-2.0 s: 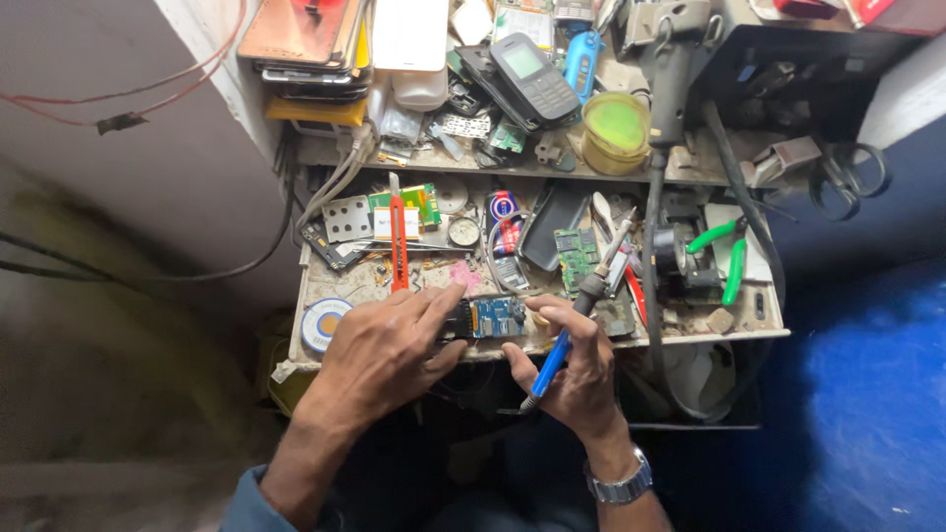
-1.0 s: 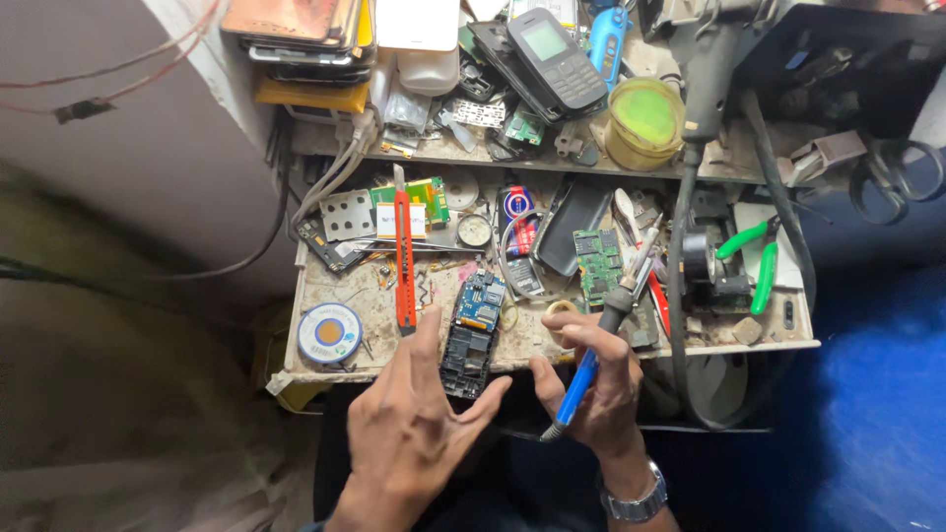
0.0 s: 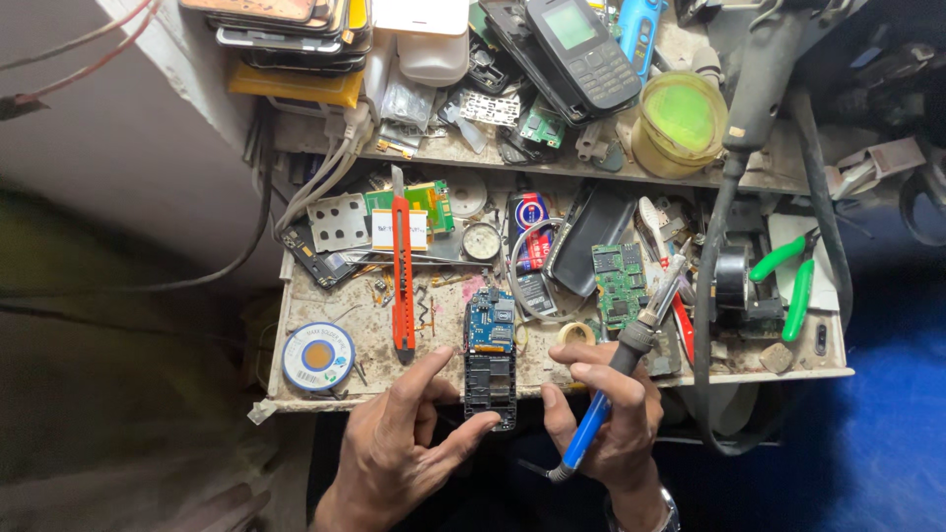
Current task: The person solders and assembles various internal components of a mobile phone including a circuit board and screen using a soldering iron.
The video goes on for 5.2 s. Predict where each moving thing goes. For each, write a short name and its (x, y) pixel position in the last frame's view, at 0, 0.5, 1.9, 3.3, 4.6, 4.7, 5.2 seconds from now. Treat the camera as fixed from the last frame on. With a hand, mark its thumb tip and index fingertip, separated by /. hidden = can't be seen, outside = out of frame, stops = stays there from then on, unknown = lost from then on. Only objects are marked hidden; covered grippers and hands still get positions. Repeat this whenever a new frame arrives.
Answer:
opened phone with blue circuit board: (489, 359) (490, 357) (485, 356) (482, 357) (463, 364) (473, 357) (489, 352)
left hand: (489, 423)/(439, 346) (497, 365)/(494, 271) (493, 360)/(475, 251) (492, 360)/(470, 247) (410, 384)/(416, 277) (419, 371)/(430, 258) (422, 349)/(450, 276)

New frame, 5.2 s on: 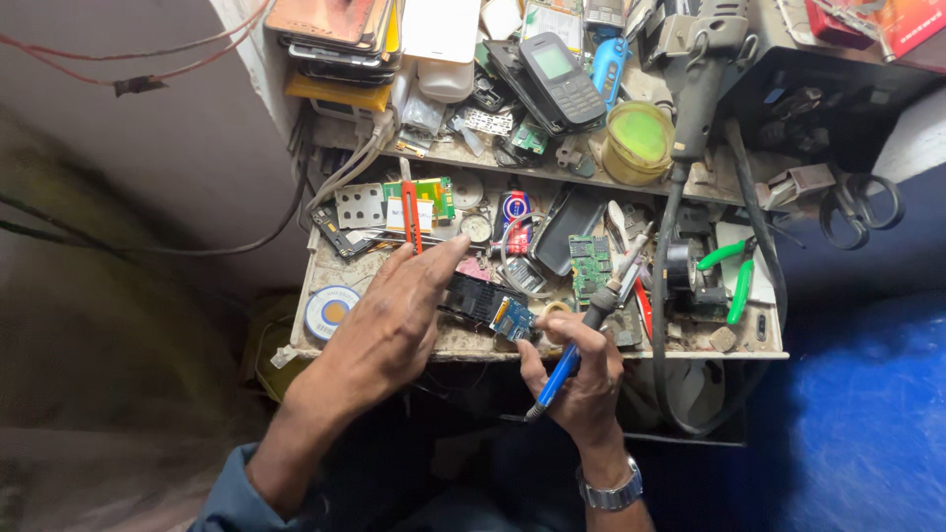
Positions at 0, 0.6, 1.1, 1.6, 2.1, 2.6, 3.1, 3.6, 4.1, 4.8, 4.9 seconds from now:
blue-handled soldering iron: (587, 328) (562, 304) (539, 285) (559, 288) (579, 332) (567, 340) (568, 339) (550, 344) (548, 336) stops
left hand: (429, 308)/(460, 235) (448, 338)/(462, 302) (452, 337)/(464, 306) (461, 343)/(464, 322) (469, 334)/(468, 319) stops
right hand: (517, 344)/(558, 320) (503, 340)/(536, 293) (496, 329)/(516, 273) (501, 337)/(530, 283) (516, 345)/(547, 329) (509, 347)/(536, 335) (507, 347)/(537, 335) (497, 355)/(521, 342) (499, 338)/(516, 329) (505, 338)/(525, 329) (504, 338)/(525, 330)

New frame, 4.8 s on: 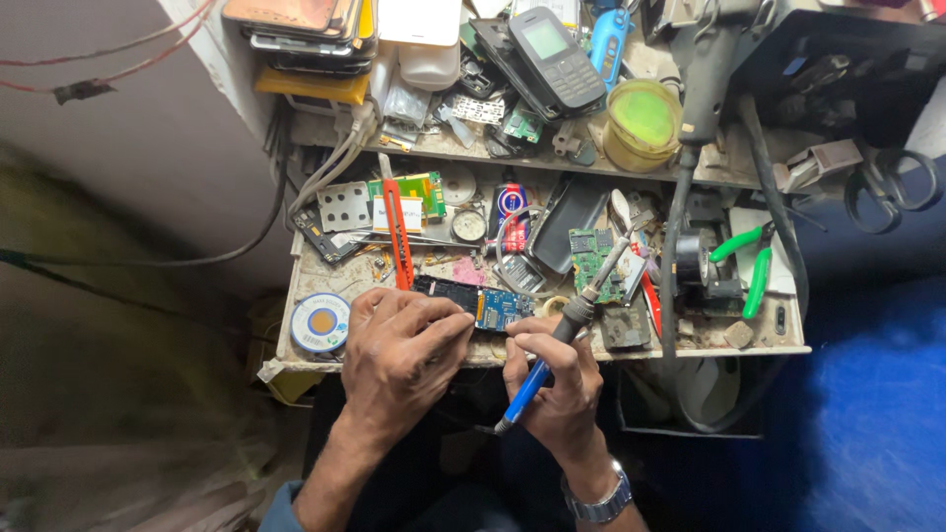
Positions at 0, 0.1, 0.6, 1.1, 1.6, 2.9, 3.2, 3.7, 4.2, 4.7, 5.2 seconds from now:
opened phone with blue circuit board: (475, 304) (474, 303) (480, 314) (462, 321) (471, 336) stops
blue-handled soldering iron: (560, 338) (560, 338) (565, 342) (606, 353) (604, 354) (585, 351) (584, 340) stops
metal tweezers: (426, 242) (426, 242) (426, 242) (426, 242) hidden (381, 284) (371, 292) (410, 275) (401, 273) (367, 266) (367, 276)
left hand: (467, 334)/(466, 317) (468, 334)/(467, 317) (482, 344)/(478, 317) (464, 358)/(433, 287) (432, 271)/(435, 241) (385, 286)/(386, 261) (351, 290)/(361, 274) (428, 281)/(398, 251) (415, 270)/(386, 243) (386, 273)/(365, 255) (387, 273)/(365, 262)
right hand: (507, 340)/(528, 332) (507, 341)/(528, 332) (510, 344)/(534, 336) (545, 351)/(573, 343) (541, 353)/(573, 345) (528, 351)/(555, 340) (532, 340)/(555, 332) (533, 336)/(561, 327) (531, 338)/(558, 329) (537, 341)/(567, 332) (535, 344)/(563, 336)

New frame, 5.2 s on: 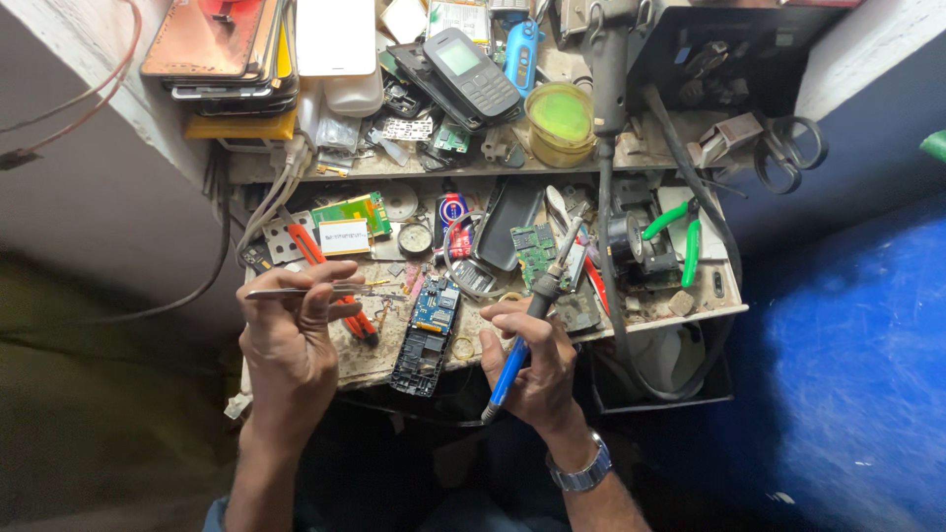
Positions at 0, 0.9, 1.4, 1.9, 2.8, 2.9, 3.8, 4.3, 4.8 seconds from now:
blue-handled soldering iron: (531, 318) (530, 319) (533, 318) (526, 319) (517, 321) (506, 324) (489, 331) stops
metal tweezers: (309, 291) (302, 281) (293, 283) (372, 355) (378, 357) (378, 354) (378, 352) (370, 353) (379, 356)
left hand: (327, 285)/(304, 277) (313, 269)/(303, 268) (332, 286)/(288, 238) (407, 363)/(398, 338) (411, 354)/(399, 335) (412, 355)/(399, 334) (410, 353)/(400, 335) (406, 354)/(393, 332) (411, 357)/(399, 337)
right hand: (483, 331)/(503, 318) (484, 334)/(502, 318) (484, 335)/(505, 319) (479, 334)/(499, 318) (469, 335)/(488, 321) (460, 337)/(477, 327) (445, 347)/(461, 337) stops

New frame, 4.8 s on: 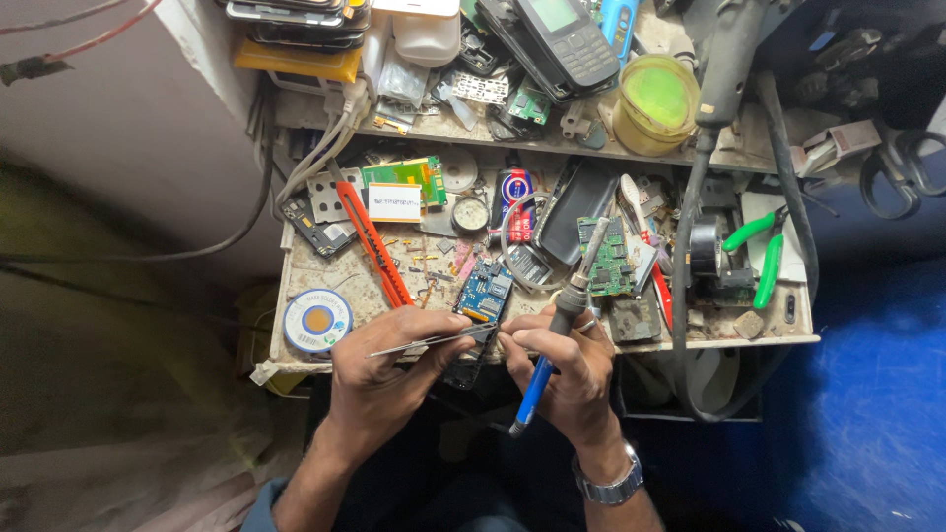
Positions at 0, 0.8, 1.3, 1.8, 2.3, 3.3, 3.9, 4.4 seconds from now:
blue-handled soldering iron: (557, 330) (555, 330) (557, 331) (565, 329) (565, 330) (561, 330) (566, 331) (577, 328)
left hand: (465, 345)/(456, 323) (465, 340)/(455, 320) (465, 341)/(458, 320) (466, 342)/(455, 317) (472, 345)/(461, 319) (467, 342)/(459, 319) (467, 343)/(453, 319) (450, 370)/(423, 324)
right hand: (499, 336)/(526, 334) (499, 338)/(526, 334) (504, 341)/(528, 333) (509, 333)/(535, 328) (507, 334)/(535, 330) (505, 335)/(532, 331) (505, 340)/(535, 333) (518, 336)/(548, 329)

